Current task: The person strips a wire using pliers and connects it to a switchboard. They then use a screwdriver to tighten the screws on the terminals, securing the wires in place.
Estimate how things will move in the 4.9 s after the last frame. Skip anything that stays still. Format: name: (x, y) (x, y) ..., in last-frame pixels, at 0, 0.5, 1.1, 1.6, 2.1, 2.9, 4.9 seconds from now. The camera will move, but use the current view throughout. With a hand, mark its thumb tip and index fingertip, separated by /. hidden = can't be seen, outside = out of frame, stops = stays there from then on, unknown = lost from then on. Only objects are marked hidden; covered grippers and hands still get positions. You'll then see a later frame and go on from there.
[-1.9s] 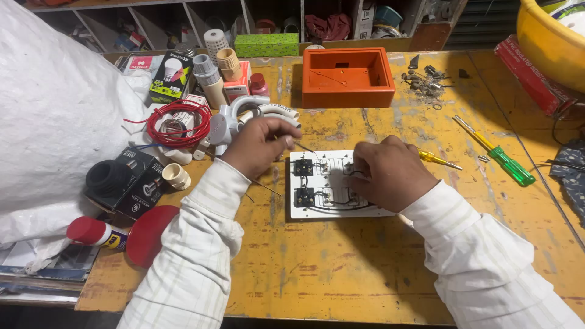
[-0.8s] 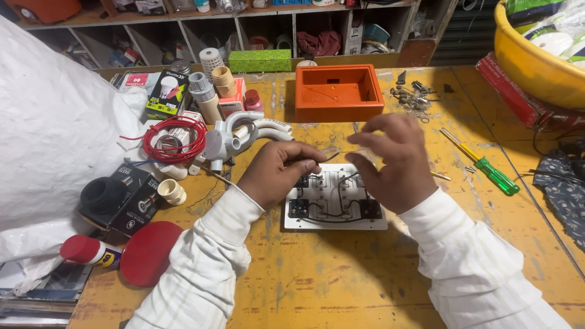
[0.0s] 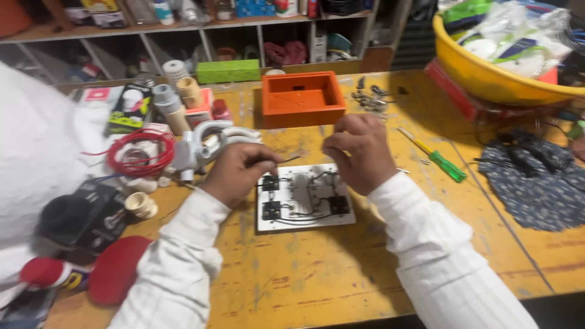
long black wire: (498, 151) (498, 151) (542, 138) (548, 129) (340, 196) (361, 266) (334, 232)
short black wire: (279, 162) (266, 160) (275, 157) (275, 154) (231, 165) hidden hidden
left hand: (270, 167)/(280, 162) (263, 161)/(269, 159) (264, 160)/(269, 153) (270, 156)/(271, 147) (309, 168)/(317, 166) (236, 139)/(247, 144) (278, 167)/(289, 172)
right hand: (328, 150)/(328, 150) (359, 145)/(358, 143) (566, 146)/(565, 141) outside (377, 154)/(362, 156) (366, 274)/(363, 263) (537, 150)/(498, 134)

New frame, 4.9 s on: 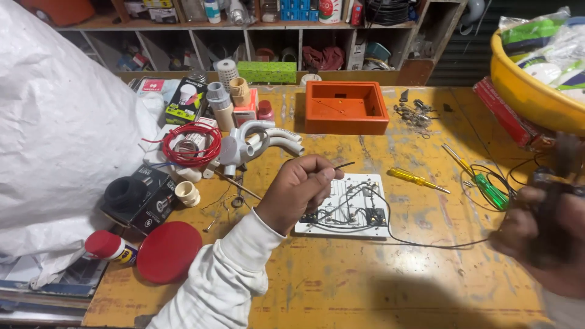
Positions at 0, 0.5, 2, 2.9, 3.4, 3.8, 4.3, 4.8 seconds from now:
black and yellow cutting pliers: (558, 196) (352, 191) (348, 195) (358, 185) (358, 186) (359, 187) (354, 182) (356, 180)
long black wire: (407, 242) (483, 236) (446, 232) (458, 231) (458, 230) stops
left hand: (329, 173)/(337, 179) (312, 157)/(317, 161) (328, 167)/(327, 166) (336, 176)/(337, 178) (337, 176)/(338, 178) (338, 176)/(339, 177) (336, 174)/(338, 175) (339, 176)/(342, 178)
right hand: outside/(560, 172) (349, 194)/(338, 191) (339, 204)/(336, 208) (347, 193)/(349, 196) (348, 194)/(351, 198) (349, 194)/(353, 202) (352, 192)/(358, 174) (364, 187)/(363, 161)

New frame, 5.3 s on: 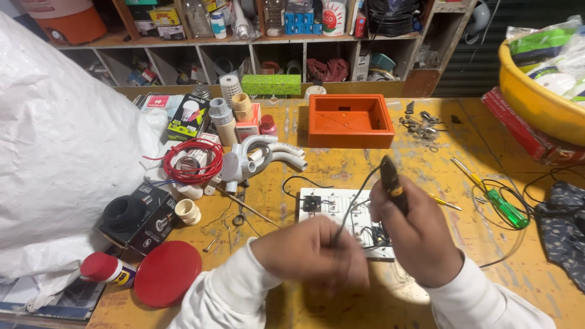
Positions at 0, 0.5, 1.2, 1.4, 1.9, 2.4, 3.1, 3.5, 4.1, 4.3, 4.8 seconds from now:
black and yellow cutting pliers: (394, 186) (374, 183) (356, 192) (354, 193) (418, 170) (390, 202) (405, 194) (392, 215) (396, 195) (439, 211) (425, 217)
long black wire: (352, 206) (506, 261) (476, 253) (474, 252) (412, 241) (462, 234) (428, 290) (391, 297) (399, 274) (410, 285) (404, 294)
left hand: (350, 269)/(355, 280) (342, 176)/(366, 145) (364, 205)/(331, 198) (358, 205)/(328, 198) (352, 186)/(338, 177) (362, 197)/(354, 185) (323, 180)/(322, 168) (355, 214)/(357, 210) (348, 214)/(343, 219) (350, 217)/(345, 223) (345, 207)/(351, 208)
right hand: (382, 200)/(378, 205) (371, 199)/(371, 189) (358, 209)/(354, 205) (350, 210)/(348, 209) (387, 185)/(395, 182) (367, 194)/(372, 190) (384, 199)/(389, 197) (375, 209)/(376, 206) (375, 211)/(376, 210) (396, 219)/(400, 215) (392, 227)/(399, 216)

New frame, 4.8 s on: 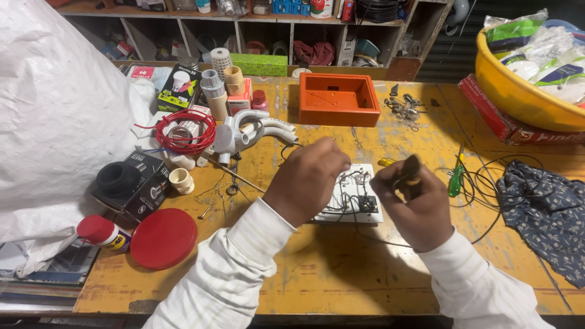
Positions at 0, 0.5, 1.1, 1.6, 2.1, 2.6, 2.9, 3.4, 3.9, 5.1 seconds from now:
white switchboard: (347, 195) (347, 195) (347, 195) (347, 195) (347, 195) (347, 195) (347, 195) (347, 195) (347, 195) (344, 180)
black and yellow cutting pliers: (409, 178) (384, 209) (406, 174) (390, 219) (419, 169) (376, 202) (353, 161) (363, 144) (363, 146) (341, 170)
long black wire: (388, 242) (385, 247) (394, 225) (351, 229) (393, 217) (360, 258) (358, 254) (352, 244) (356, 245) (367, 239)
left hand: (338, 167)/(343, 168) (353, 184)/(350, 184) (348, 185)/(347, 188) (353, 192)/(356, 190) (325, 153)/(337, 154) (310, 178)/(307, 175) (305, 176)/(301, 174) (308, 170)/(301, 167) (317, 170)/(317, 169) (306, 169)/(305, 165)
right hand: (378, 188)/(385, 178) (375, 194)/(372, 186) (381, 189)/(381, 186) (386, 206)/(381, 193) (396, 185)/(394, 176) (367, 224)/(362, 217) (343, 183)/(344, 168) (346, 163)/(344, 161) (348, 164)/(347, 160) (347, 175)/(341, 164)

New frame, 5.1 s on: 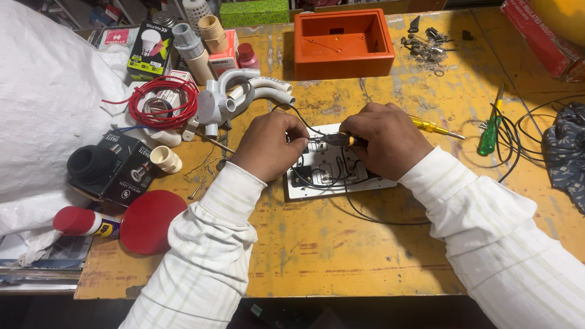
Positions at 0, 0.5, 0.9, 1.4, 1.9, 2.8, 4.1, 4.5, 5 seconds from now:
black and yellow cutting pliers: (346, 141) (370, 126) (369, 126) (371, 124) (370, 125) (371, 124) (371, 125) (392, 115) (390, 118)
left hand: (304, 142)/(302, 138) (315, 146)/(312, 146) (310, 146)/(309, 146) (310, 147)/(309, 147) (311, 147)/(309, 147) (312, 148)/(309, 147) (311, 149)/(309, 148) (316, 139)/(315, 133) (327, 138)/(327, 132)
right hand: (353, 146)/(345, 134) (359, 140)/(359, 132) (358, 142)/(360, 132) (359, 142)/(360, 131) (358, 143)/(359, 132) (359, 144)/(360, 132) (359, 142)/(356, 131) (363, 134)/(371, 123) (358, 133)/(365, 124)

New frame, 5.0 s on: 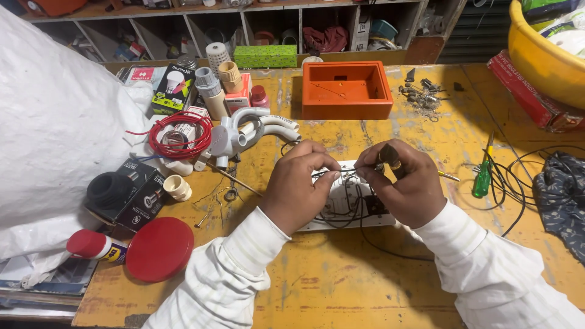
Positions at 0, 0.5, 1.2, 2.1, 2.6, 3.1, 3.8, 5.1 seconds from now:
black and yellow cutting pliers: (393, 161) (404, 156) (355, 160) (351, 166) (353, 167) (354, 168) (349, 166) (359, 159)
long black wire: (388, 253) (392, 253) (376, 230) (508, 233) (511, 233) (511, 229) (506, 232) (345, 229)
left hand: (335, 176)/(335, 170) (337, 172)/(336, 167) (326, 148)/(322, 142) (330, 157)/(318, 150) (333, 158)/(323, 151) (330, 158)/(328, 150) (329, 156)/(328, 153) (333, 187)/(337, 128)
right hand: (363, 173)/(370, 165) (370, 173)/(378, 162) (351, 169)/(355, 158) (347, 181)/(345, 167) (350, 182)/(347, 171) (349, 184)/(345, 175) (339, 176)/(343, 160) (357, 171)/(362, 166)

